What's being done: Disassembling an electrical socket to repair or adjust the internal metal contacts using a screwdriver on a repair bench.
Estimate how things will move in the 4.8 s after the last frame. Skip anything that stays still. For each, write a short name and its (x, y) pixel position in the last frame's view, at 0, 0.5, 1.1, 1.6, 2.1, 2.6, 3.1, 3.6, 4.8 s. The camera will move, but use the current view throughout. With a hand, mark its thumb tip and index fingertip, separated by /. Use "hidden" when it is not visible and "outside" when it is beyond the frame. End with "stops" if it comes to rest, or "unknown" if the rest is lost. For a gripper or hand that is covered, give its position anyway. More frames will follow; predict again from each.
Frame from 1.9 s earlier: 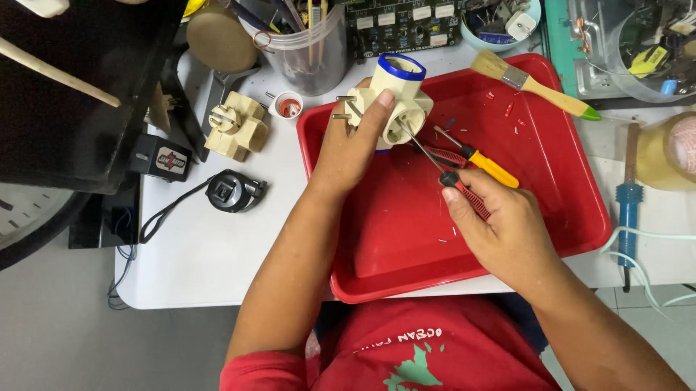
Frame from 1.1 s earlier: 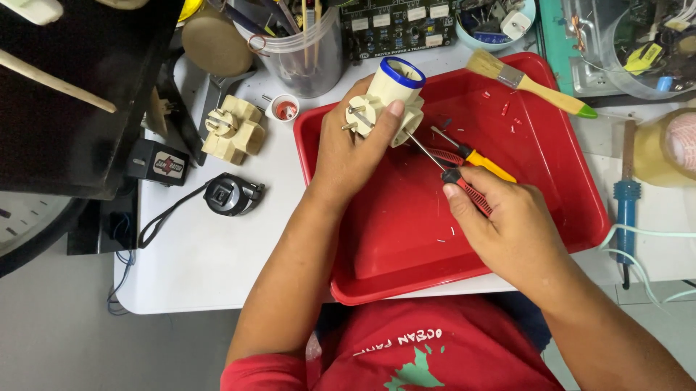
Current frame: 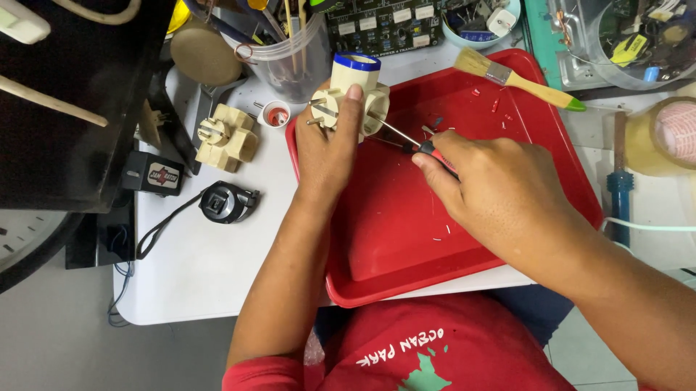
short red and black screwdriver: (426, 147) (429, 147) (501, 147) (468, 113) stops
long red and black screwdriver: (407, 147) (407, 147) (407, 147) (411, 147) (448, 141) (426, 174) (426, 173) (434, 161) (442, 150)
left hand: (354, 89)/(366, 90) (357, 87)/(369, 94) (317, 76)/(371, 83) (314, 77)/(370, 76) (320, 78)/(376, 81) (347, 93)/(366, 83) (354, 94)/(372, 85) (364, 99)/(356, 70) (359, 97)/(361, 126)
right hand: (423, 159)/(444, 158) (424, 159)/(453, 165) (506, 158)/(520, 155) (428, 165)/(449, 159) (471, 168)/(476, 145) (444, 183)/(431, 198) (443, 181)/(427, 202) (441, 166)/(422, 188) (425, 162)/(444, 139)

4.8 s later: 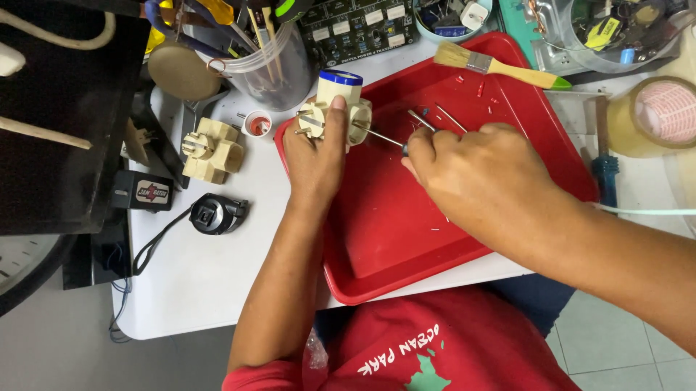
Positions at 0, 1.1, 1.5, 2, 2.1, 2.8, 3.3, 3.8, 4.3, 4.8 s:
cream multi-socket adapter with blue rims: (337, 111) (331, 106) stops
long red and black screwdriver: (407, 149) (406, 129) (406, 133) (411, 120) (409, 122) (410, 133) (412, 133) (404, 132) stops
left hand: (337, 101)/(342, 129) (331, 97)/(336, 131) (337, 99)/(336, 136) (342, 100)/(331, 86) (345, 102)/(328, 79) (335, 101)/(335, 94) (334, 99)/(343, 120) (323, 95)/(336, 108) (330, 98)/(335, 121) (329, 98)/(333, 126)
right hand: (407, 160)/(424, 136) (419, 137)/(451, 162) (414, 146)/(446, 145) (421, 141)/(434, 140) (420, 142)/(436, 152) (425, 144)/(435, 170) (424, 158)/(445, 149) (430, 147)/(421, 158) (413, 157)/(435, 145) (422, 147)/(453, 165)

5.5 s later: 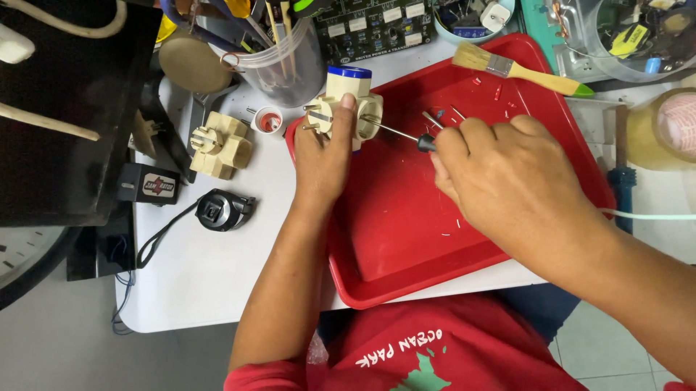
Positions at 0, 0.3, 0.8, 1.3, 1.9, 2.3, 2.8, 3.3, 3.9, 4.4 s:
cream multi-socket adapter with blue rims: (347, 106) (348, 109) (350, 108) (352, 108) (355, 110) (354, 110) (356, 111) (358, 111) (324, 102) (356, 121)
long red and black screwdriver: (425, 142) (423, 141) (424, 143) (429, 144) (435, 146) (432, 147) (436, 148) (439, 150) (410, 135) (439, 149)
left hand: (346, 97)/(352, 128) (349, 99)/(361, 117) (350, 99)/(362, 116) (353, 99)/(363, 125) (357, 100)/(370, 118) (356, 101)/(367, 118) (358, 101)/(368, 121) (360, 100)/(373, 121) (321, 91)/(341, 101) (363, 113)/(358, 147)
right hand: (441, 148)/(467, 166) (494, 145)/(460, 148) (492, 150)/(454, 147) (456, 142)/(466, 156) (442, 165)/(475, 159) (458, 148)/(466, 154) (468, 153)/(469, 154) (450, 152)/(468, 162) (426, 139)/(436, 135) (452, 158)/(456, 146)

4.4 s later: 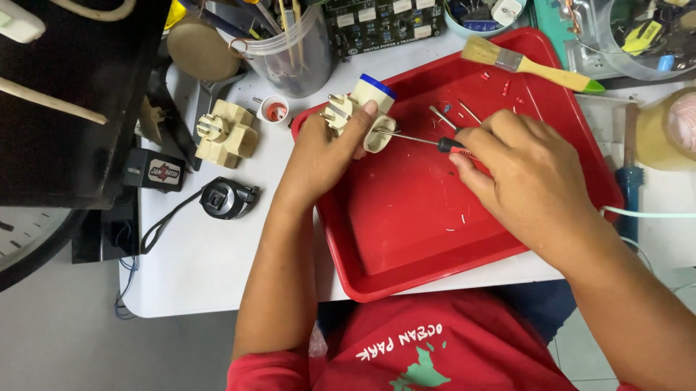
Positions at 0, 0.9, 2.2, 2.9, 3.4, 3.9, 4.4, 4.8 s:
cream multi-socket adapter with blue rims: (362, 114) (369, 114) (371, 113) (379, 113) stops
long red and black screwdriver: (445, 144) (444, 165) (444, 167) (447, 168) (445, 167) stops
left hand: (370, 105)/(364, 140) (378, 107)/(379, 129) (379, 106)/(376, 130) (403, 116)/(382, 97) (399, 117)/(380, 91) (407, 118)/(384, 88) (399, 112)/(382, 91) (400, 110)/(384, 89)
right hand: (458, 154)/(462, 142) (458, 182)/(459, 169) (457, 183)/(456, 169) (460, 181)/(453, 176) (454, 180)/(453, 177) (453, 174)/(450, 172) (453, 176)/(455, 170) (447, 179)/(452, 168)

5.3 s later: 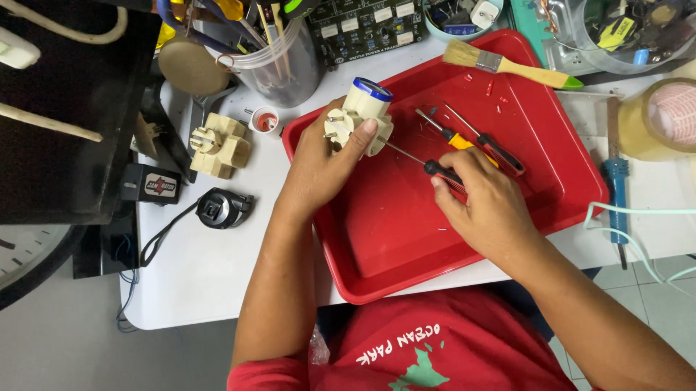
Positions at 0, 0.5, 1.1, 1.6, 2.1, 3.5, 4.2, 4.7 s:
cream multi-socket adapter with blue rims: (360, 116) (362, 118) (388, 169) (319, 131) (286, 81) (328, 102) (341, 94) (341, 94)
long red and black screwdriver: (432, 166) (437, 166) (489, 161) (492, 167) (410, 198) hidden (485, 217) (495, 223)
left hand: (375, 121)/(363, 101) (380, 123)/(367, 100) (392, 192)/(383, 134) (326, 138)/(324, 117) (234, 58)/(315, 54) (287, 90)/(348, 76) (260, 99)/(350, 64) (260, 97)/(353, 68)
right hand: (435, 184)/(441, 167) (441, 183)/(446, 165) (497, 179)/(501, 160) (486, 181)/(498, 166) (399, 189)/(397, 187) (355, 145)/(365, 164) (459, 223)/(444, 234) (469, 226)/(456, 234)

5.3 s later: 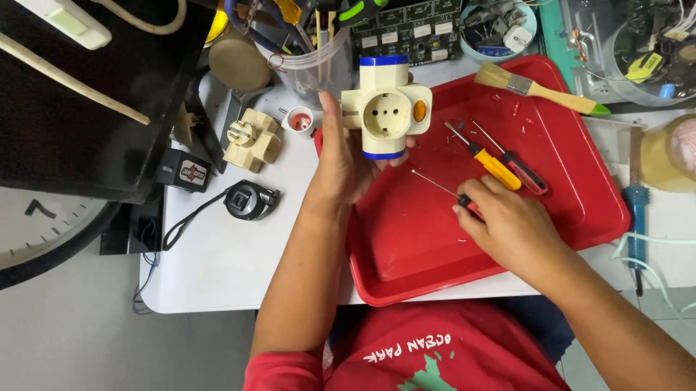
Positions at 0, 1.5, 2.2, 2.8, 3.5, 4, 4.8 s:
cream multi-socket adapter with blue rims: (386, 108) (410, 106) (391, 98) (345, 95) (358, 119) (418, 158) (425, 187)
long red and black screwdriver: (463, 200) (447, 199) (447, 199) (447, 199) (514, 148) (519, 140) (520, 165)
left hand: (323, 95)/(405, 85) (437, 129)/(402, 81) (415, 116)/(378, 73) (330, 95)/(331, 83) (345, 113)/(349, 110) (439, 180)/(415, 139) (436, 205)/(439, 169)
right hand: (459, 211)/(469, 202) (448, 150)/(443, 118) (479, 142)/(473, 119) (494, 172)/(500, 150) (513, 165)/(530, 164) (509, 156)/(523, 147) (528, 186)/(533, 163)

